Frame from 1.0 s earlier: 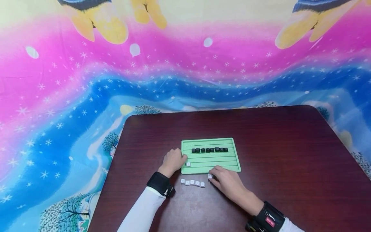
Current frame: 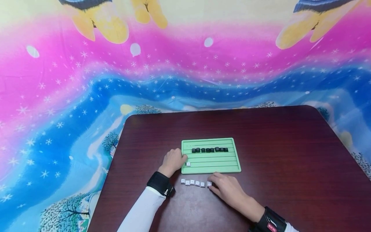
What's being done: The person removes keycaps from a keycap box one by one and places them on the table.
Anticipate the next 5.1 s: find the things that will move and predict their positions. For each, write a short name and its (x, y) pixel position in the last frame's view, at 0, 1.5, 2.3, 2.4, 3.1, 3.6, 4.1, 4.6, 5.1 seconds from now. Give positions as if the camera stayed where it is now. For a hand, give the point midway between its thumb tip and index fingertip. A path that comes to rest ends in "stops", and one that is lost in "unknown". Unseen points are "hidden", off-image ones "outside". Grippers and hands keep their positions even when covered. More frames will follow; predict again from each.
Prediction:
right hand: (210, 185) (211, 186) (210, 182) (210, 181) (206, 173) (199, 168) (197, 167) (195, 166) (192, 166)

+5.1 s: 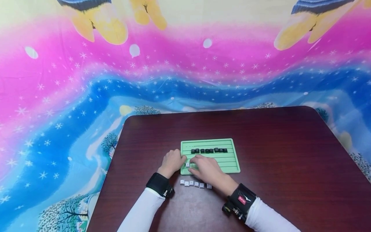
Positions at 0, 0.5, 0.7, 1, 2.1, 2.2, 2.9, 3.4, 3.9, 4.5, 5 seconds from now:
white keycap: (188, 165) (188, 165) (188, 165) (188, 165) (187, 164) (187, 165) (188, 164) (192, 163) (196, 163) (201, 162) (206, 164)
right hand: (191, 167) (189, 166) (189, 165) (188, 165) (190, 166) (190, 166) (191, 165) (195, 164) (198, 163) (203, 163) (208, 165)

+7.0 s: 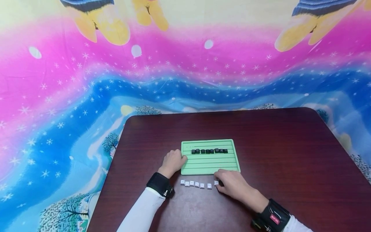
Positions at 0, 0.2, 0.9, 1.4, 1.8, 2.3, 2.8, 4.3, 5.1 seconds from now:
right hand: (220, 184) (220, 186) (220, 186) (218, 185) (218, 180) (219, 174) (220, 169) (227, 151) (227, 151)

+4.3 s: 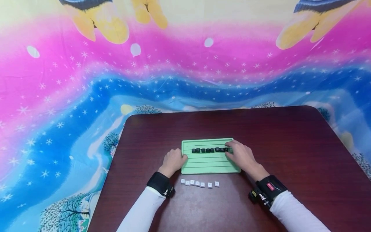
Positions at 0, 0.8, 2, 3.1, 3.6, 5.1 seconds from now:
black keycap: (226, 150) (226, 148) (217, 156) (201, 172) (192, 180) (181, 192)
right hand: (227, 150) (227, 150) (218, 158) (202, 174) (192, 181) (184, 193)

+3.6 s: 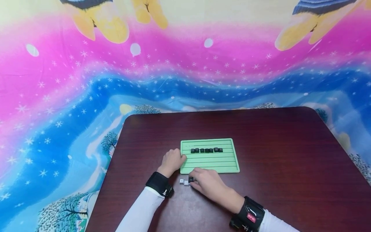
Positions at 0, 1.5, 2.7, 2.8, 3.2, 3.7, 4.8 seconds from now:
black keycap: (191, 180) (180, 192) stops
right hand: (190, 181) (183, 193) (185, 181) (187, 179) (195, 171) (205, 162) (220, 149)

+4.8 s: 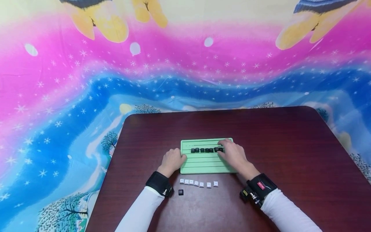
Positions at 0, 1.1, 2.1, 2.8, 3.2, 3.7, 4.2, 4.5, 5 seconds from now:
black keycap: (221, 150) (221, 148) (215, 150) (210, 154) (207, 157) (202, 164) (198, 169) (196, 172) (192, 179)
right hand: (220, 149) (221, 149) (215, 151) (210, 155) (207, 159) (202, 165) (198, 170) (195, 174) (192, 180)

